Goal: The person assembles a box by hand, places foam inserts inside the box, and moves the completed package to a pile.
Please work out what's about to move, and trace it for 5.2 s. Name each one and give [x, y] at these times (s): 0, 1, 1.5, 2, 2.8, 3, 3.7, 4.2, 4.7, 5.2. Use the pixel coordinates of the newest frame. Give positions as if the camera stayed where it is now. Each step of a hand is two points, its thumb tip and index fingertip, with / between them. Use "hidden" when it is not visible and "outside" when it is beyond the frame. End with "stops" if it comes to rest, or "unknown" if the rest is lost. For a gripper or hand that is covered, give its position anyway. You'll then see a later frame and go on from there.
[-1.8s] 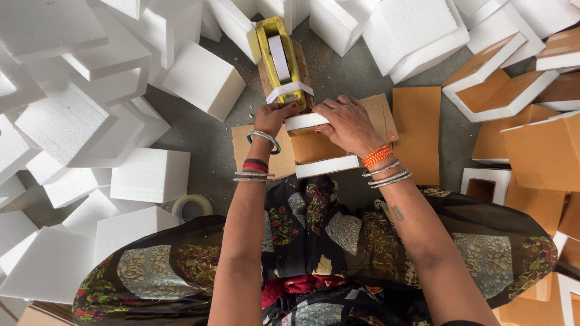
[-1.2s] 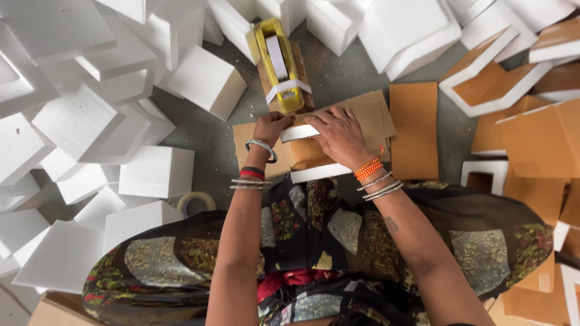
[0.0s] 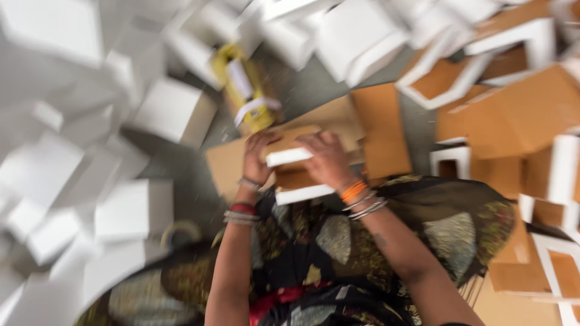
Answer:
cardboard-wrapped foam package: [299, 172] outside [520, 105] stops
tan cardboard strip: [322, 122] [322, 122] [322, 122] [286, 166] [276, 143] [271, 147] [273, 145] [282, 138] [284, 135] [284, 131]
left hand: [283, 156]/[278, 136] [261, 152]/[256, 137] [274, 160]/[269, 148] [265, 177]/[261, 162] [248, 174]/[225, 156] [246, 177]/[223, 160] [244, 177]/[213, 158] [243, 179]/[217, 163] stops
right hand: [306, 161]/[296, 141] outside [483, 114]/[509, 93] [351, 143]/[358, 121] [341, 140]/[355, 122] [340, 145]/[351, 125] [349, 123]/[363, 104] [345, 50]/[380, 33] [355, 10]/[368, 17] outside

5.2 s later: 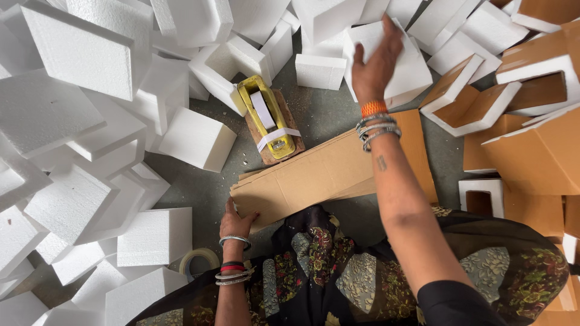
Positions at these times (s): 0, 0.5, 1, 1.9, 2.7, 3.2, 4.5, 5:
white U-shaped foam insert: [328, 15] [313, 28] [300, 170] [280, 201] [292, 191] [300, 189] [290, 206] [289, 206]
left hand: [257, 215]/[230, 197] [257, 214]/[231, 197] [258, 206]/[229, 187] [261, 203]/[242, 183] [288, 191]/[269, 178] [287, 191]/[265, 171] [270, 182]/[276, 155] [283, 179]/[278, 154]
right hand: [358, 47]/[388, 15] [329, 43]/[330, 29] [344, 177]/[326, 172] [288, 210]/[293, 198] [289, 215]/[295, 194] [351, 183]/[348, 177] [308, 215]/[305, 190] [299, 222]/[304, 182]

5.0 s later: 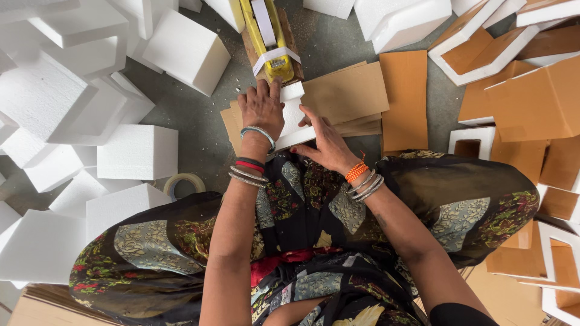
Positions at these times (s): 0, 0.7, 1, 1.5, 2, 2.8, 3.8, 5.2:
white U-shaped foam insert: [288, 120] [287, 121] [290, 117] [295, 113] [296, 111] [289, 123] [270, 105] [288, 128]
tan cardboard strip: hidden hidden hidden hidden hidden [299, 151] [306, 180] [302, 168]
orange cardboard strip: [404, 101] [404, 101] [404, 101] [404, 101] [407, 100] [434, 100] [284, 149] [278, 134]
left hand: [279, 106]/[275, 77] [290, 116]/[272, 83] [299, 157]/[279, 84] [298, 147]/[281, 81] [301, 142]/[282, 80] [301, 135]/[278, 84] [275, 112]/[271, 92] [272, 120]/[266, 99]
right hand: [293, 151]/[302, 108] [296, 149]/[302, 129] [300, 147]/[303, 127] [402, 89]/[410, 63] [401, 95]/[408, 48] [524, 70]/[526, 57] [286, 112]/[277, 102] [293, 137]/[284, 127]

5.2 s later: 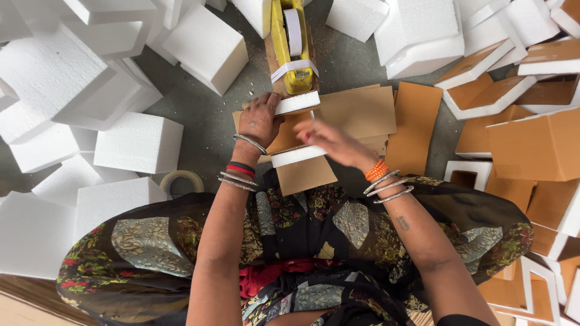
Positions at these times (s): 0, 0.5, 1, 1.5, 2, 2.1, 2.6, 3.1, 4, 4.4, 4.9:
white U-shaped foam insert: [295, 129] [295, 125] [293, 127] [296, 130] [297, 131] [297, 131] [295, 133] [298, 136] [302, 143] [297, 128] [301, 129]
tan cardboard strip: [304, 170] [304, 169] [304, 171] [307, 173] [310, 174] [309, 174] [304, 173] [307, 176] [311, 182] [308, 173] [308, 177]
orange cardboard strip: [290, 133] [290, 129] [289, 129] [290, 132] [292, 133] [291, 133] [291, 134] [294, 135] [302, 146] [295, 128] [300, 130]
left hand: [281, 120]/[279, 99] [269, 122]/[255, 91] [265, 131]/[260, 131] [264, 134]/[260, 135] [265, 136]/[262, 135] [265, 138]/[261, 136] [268, 138]/[263, 132] [283, 150]/[265, 135] [281, 153]/[289, 146] [259, 154]/[271, 144] [287, 112]/[275, 82]
right hand: [305, 138]/[295, 128] [302, 110]/[309, 88] [298, 121]/[306, 89] [312, 113]/[307, 86] [311, 114]/[306, 89] [311, 114]/[304, 89] [303, 144]/[308, 104] [306, 148]/[313, 101] [307, 132]/[307, 99] [318, 122]/[321, 98] [330, 133]/[318, 134]

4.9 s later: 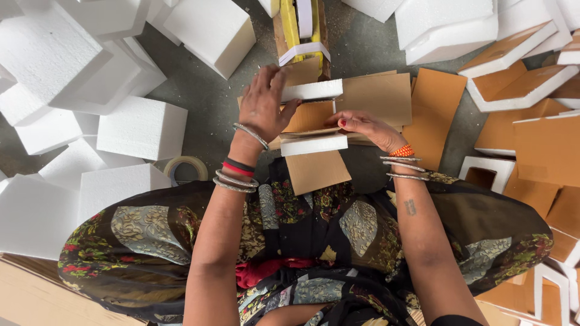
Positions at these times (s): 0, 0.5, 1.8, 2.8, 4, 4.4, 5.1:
white U-shaped foam insert: [311, 118] [316, 122] [314, 126] [311, 130] [321, 115] [325, 120] [335, 124]
orange cardboard strip: [310, 119] [313, 122] [315, 125] [311, 134] [321, 118] [325, 123] [333, 127]
left hand: [297, 99]/[285, 66] [306, 111]/[298, 84] [315, 110]/[300, 91] [316, 110]/[305, 92] [326, 92]/[328, 67] [331, 100]/[334, 80] [345, 106]/[346, 87]
right hand: [341, 122]/[329, 123] [337, 130]/[330, 127] [353, 140]/[346, 122] [322, 164]/[314, 144] [344, 146]/[345, 128] [341, 151]/[345, 128] [347, 145]/[347, 144]

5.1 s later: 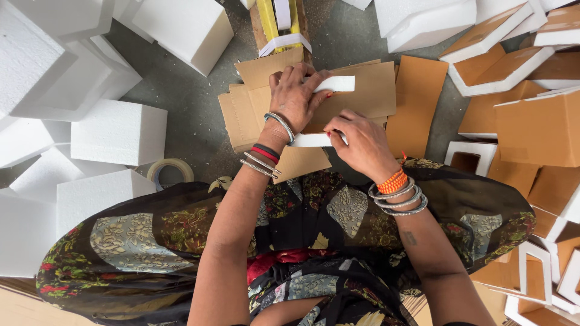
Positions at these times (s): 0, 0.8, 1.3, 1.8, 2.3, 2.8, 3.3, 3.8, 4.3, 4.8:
white U-shaped foam insert: [319, 112] [323, 108] [322, 109] [321, 112] [311, 117] [290, 115] [286, 115] [286, 112] [290, 119] [291, 115]
tan cardboard strip: [302, 160] [305, 158] [306, 156] [307, 158] [296, 161] [293, 169] [292, 167] [292, 166] [289, 166] [295, 162]
orange cardboard strip: [317, 116] [323, 108] [322, 109] [322, 115] [310, 125] [292, 113] [290, 112] [290, 109] [293, 114] [292, 115]
left hand: [328, 94]/[328, 73] [331, 91]/[330, 71] [329, 90]/[330, 73] [330, 92]/[331, 72] [306, 101]/[306, 80] [264, 110]/[247, 90] [275, 106]/[265, 79] [275, 101]/[266, 79] [278, 109]/[273, 84] [273, 102]/[266, 85]
right hand: [332, 134]/[331, 132] [310, 133]/[310, 128] [315, 136]/[311, 128] [325, 147]/[323, 125] [322, 155]/[325, 126] [306, 147]/[278, 132] [288, 148]/[268, 136] [287, 147]/[270, 134] [294, 149]/[274, 132] [302, 147]/[311, 105]

